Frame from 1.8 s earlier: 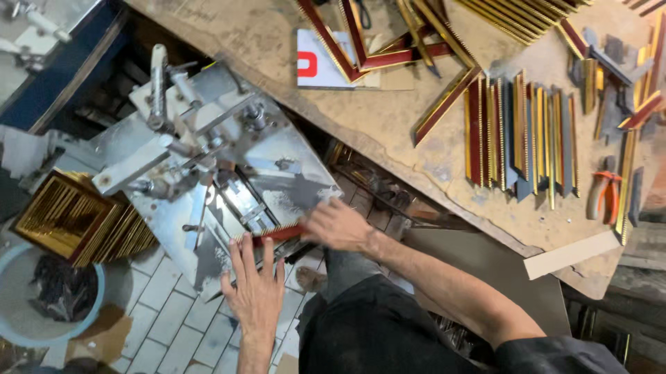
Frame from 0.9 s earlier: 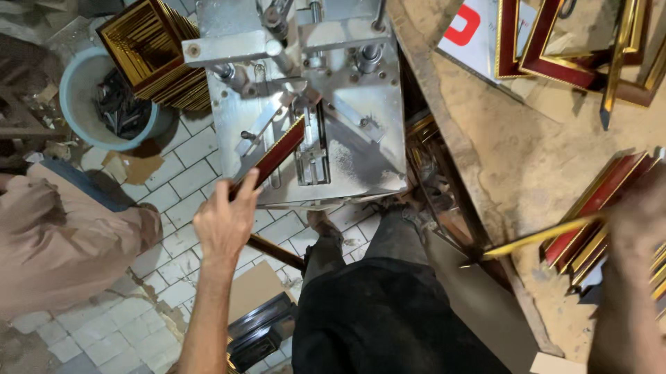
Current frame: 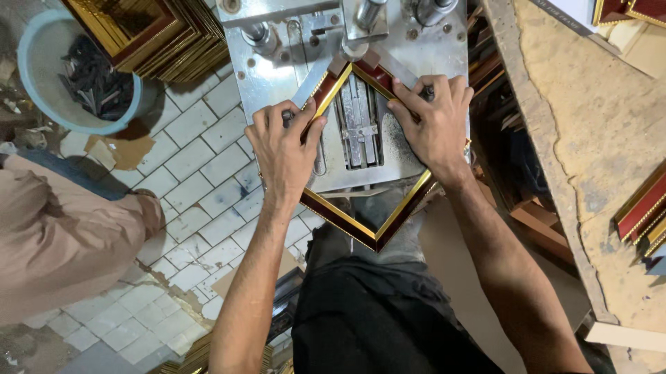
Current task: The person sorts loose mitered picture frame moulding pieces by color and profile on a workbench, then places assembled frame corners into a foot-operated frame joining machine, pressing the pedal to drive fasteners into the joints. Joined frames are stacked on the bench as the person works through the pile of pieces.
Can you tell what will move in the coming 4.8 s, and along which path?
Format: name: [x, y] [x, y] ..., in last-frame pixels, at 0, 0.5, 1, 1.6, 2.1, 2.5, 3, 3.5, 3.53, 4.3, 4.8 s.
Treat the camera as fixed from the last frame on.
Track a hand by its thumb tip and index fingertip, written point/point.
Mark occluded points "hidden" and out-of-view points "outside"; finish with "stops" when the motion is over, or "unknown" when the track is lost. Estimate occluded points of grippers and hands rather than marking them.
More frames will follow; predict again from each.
red and gold picture frame: [359, 156] [366, 151] [350, 190] [369, 175] [362, 156] [361, 159] [347, 203] [416, 139] [425, 140] outside outside
left hand: [325, 122]/[314, 103] [317, 124]/[290, 106] [300, 241]/[303, 236] [319, 156]/[310, 135] [322, 121]/[316, 100] [320, 119]/[314, 101] [315, 228]/[308, 225] [340, 205]/[336, 209] [347, 204]/[343, 209] [480, 130]/[476, 101] [462, 172]/[462, 144]
right hand: [393, 108]/[399, 86] [395, 98]/[401, 74] [360, 141]/[364, 113] [411, 166]/[423, 155] [399, 117]/[400, 91] [391, 113]/[391, 87] [392, 207]/[403, 171] [630, 37]/[648, 19] [637, 40]/[657, 16] [578, 124]/[607, 110] [627, 191]/outside

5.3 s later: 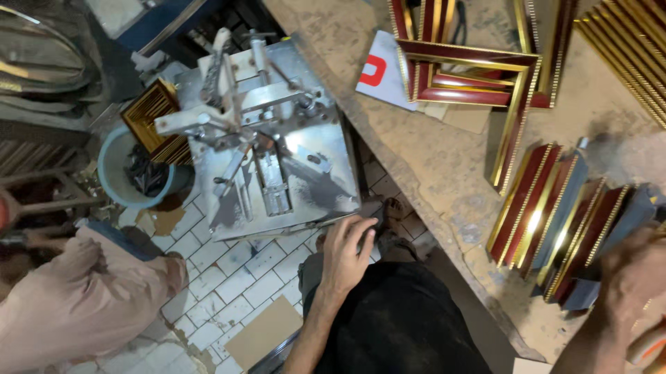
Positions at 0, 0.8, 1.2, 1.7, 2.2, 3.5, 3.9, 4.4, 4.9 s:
red and gold L-shaped frame half: [515, 73] [515, 73] [515, 73] [515, 73] [515, 73] hidden [338, 198] hidden hidden
red and gold moulding strip: [624, 239] [316, 190] [327, 164] [321, 161] [314, 156] hidden hidden hidden hidden
red and gold moulding strip: hidden [264, 211] [260, 172] [261, 172] [261, 171] [239, 220] [252, 181] hidden hidden
left hand: [372, 233]/[372, 220] [260, 220]/[254, 209] [265, 198]/[257, 184] [270, 181]/[261, 167] [268, 176]/[260, 162] [237, 243]/[220, 226] [255, 204]/[249, 185] [270, 182]/[261, 167] [270, 175]/[263, 166]
right hand: [630, 245]/[633, 246] [325, 214]/[331, 184] [337, 185]/[334, 169] [323, 171]/[316, 155] [312, 167]/[308, 148] unknown

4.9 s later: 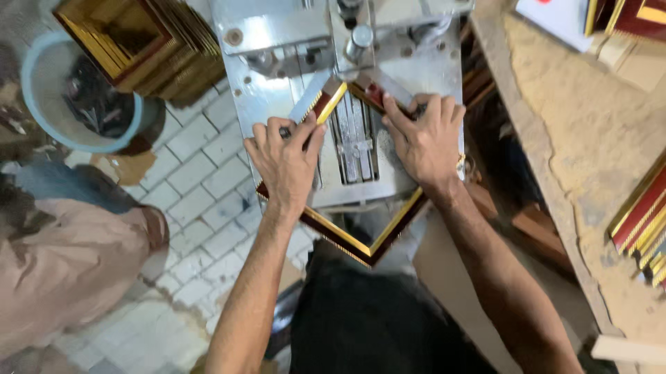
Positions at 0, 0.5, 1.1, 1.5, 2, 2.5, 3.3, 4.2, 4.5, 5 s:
red and gold picture frame: [359, 172] [353, 190] [360, 190] [358, 170] [354, 176] [337, 194] outside outside stops
red and gold moulding strip: hidden hidden hidden hidden hidden hidden hidden [628, 242] [434, 181] [305, 116]
red and gold moulding strip: hidden hidden hidden hidden hidden hidden hidden [647, 214] outside [393, 139]
left hand: [322, 127]/[311, 114] [323, 260]/[330, 255] [328, 161]/[312, 139] [319, 134]/[310, 113] [311, 138]/[303, 124] [294, 216]/[283, 214] [455, 181]/[449, 154] [557, 218]/[558, 208] [412, 192]/[399, 180] [307, 143]/[299, 122]
right hand: [384, 119]/[383, 93] [350, 148]/[347, 117] [404, 193]/[420, 190] [391, 125]/[391, 102] [378, 129]/[380, 103] [371, 218]/[373, 183] [597, 52]/[624, 12] [622, 216]/[649, 214] outside [398, 172]/[401, 141]

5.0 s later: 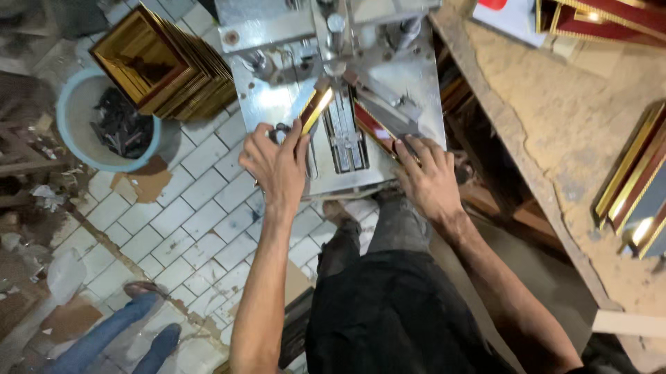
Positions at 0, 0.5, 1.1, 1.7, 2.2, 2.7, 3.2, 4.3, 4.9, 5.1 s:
red and gold moulding strip: [304, 119] [308, 120] [310, 120] [449, 102] [617, 43] stops
red and gold moulding strip: [383, 135] [377, 106] [374, 101] [544, 125] [629, 138] stops
red and gold moulding strip: hidden hidden hidden hidden [587, 165] [642, 219] [301, 142] [311, 117] [310, 120] [311, 124]
red and gold moulding strip: hidden hidden hidden hidden [655, 196] outside [400, 133] [381, 106] [382, 109] [383, 112]
left hand: [308, 145]/[300, 126] [318, 137]/[308, 117] [320, 130]/[310, 114] [351, 211]/[348, 197] [543, 188]/[594, 179] [626, 204]/[637, 209] [302, 163]/[294, 146] [318, 129]/[310, 112] [318, 132]/[309, 116] [317, 132]/[308, 120]
right hand: [392, 166]/[392, 137] [378, 122]/[377, 101] [377, 118]/[380, 100] [512, 156]/[538, 141] [606, 203]/outside outside [412, 166]/[412, 142] [385, 121]/[382, 99] stops

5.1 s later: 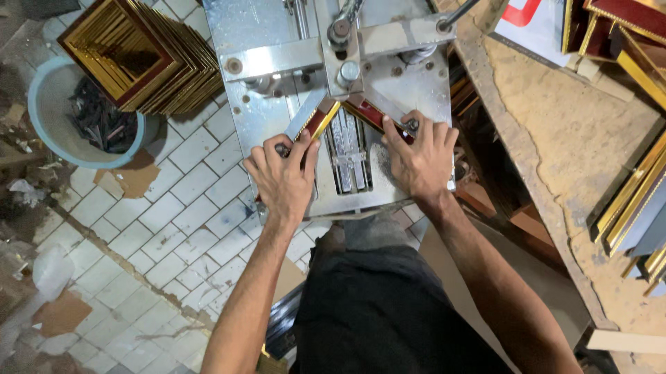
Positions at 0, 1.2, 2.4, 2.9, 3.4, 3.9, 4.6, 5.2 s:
red and gold moulding strip: [640, 62] [585, 88] hidden hidden hidden hidden hidden hidden
red and gold moulding strip: [310, 135] [311, 271] hidden hidden hidden hidden hidden hidden
red and gold moulding strip: [387, 125] [331, 204] hidden hidden hidden hidden hidden hidden
red and gold picture frame: hidden hidden [356, 178] [356, 182] [340, 209] [355, 202] [354, 181] [346, 190]
left hand: [317, 144]/[307, 131] [314, 227]/[287, 213] [313, 142]/[305, 122] [314, 145]/[301, 126] [300, 260]/[305, 256] [322, 167]/[310, 144] [319, 138]/[309, 125] [287, 183]/[247, 176]
right hand: [387, 134]/[383, 110] [618, 116]/[642, 85] [386, 132]/[386, 110] [384, 130]/[385, 105] [343, 167]/[341, 139] [401, 211]/[418, 211] [385, 137]/[383, 115] [384, 161]/[386, 128]

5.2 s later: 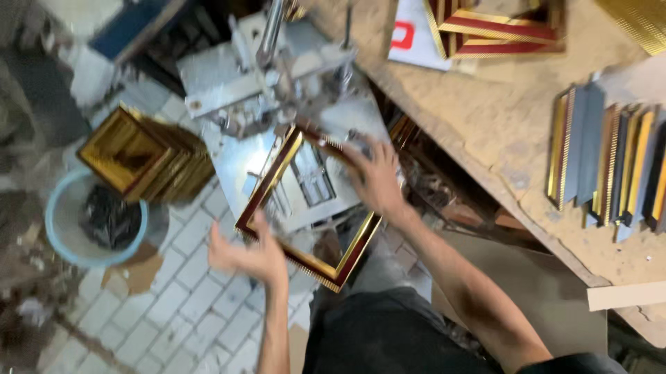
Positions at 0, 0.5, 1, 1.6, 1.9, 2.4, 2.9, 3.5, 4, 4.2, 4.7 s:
red and gold picture frame: [317, 206] [443, 78] outside stops
red and gold moulding strip: hidden hidden [519, 165] [551, 166] [300, 192] [276, 163] [276, 166] [280, 174] [512, 30] outside outside
red and gold moulding strip: hidden hidden [599, 161] [639, 173] [441, 177] [343, 148] [343, 150] [336, 152] [526, 115] [539, 94] [539, 94]
red and gold moulding strip: hidden hidden hidden hidden hidden hidden hidden hidden [581, 164] [577, 150] [620, 178]
left hand: [269, 216]/[234, 217] [341, 233]/[328, 219] [490, 173]/[533, 159] [478, 171]/[479, 153] [296, 222]/[290, 205] [287, 181]/[276, 166] [290, 178]/[279, 165] [288, 192]/[277, 181] [412, 235]/[422, 221] [497, 199]/[523, 182] [481, 197]/[502, 191]
right hand: [349, 180]/[342, 151] [433, 176]/[434, 150] [570, 136]/[613, 119] [633, 193]/[642, 191] [451, 190]/[448, 169] [349, 162]/[342, 143] [339, 155]/[334, 137] [336, 172]/[342, 141] [537, 126]/[558, 112] [545, 164]/[586, 150] [589, 197]/[597, 199]

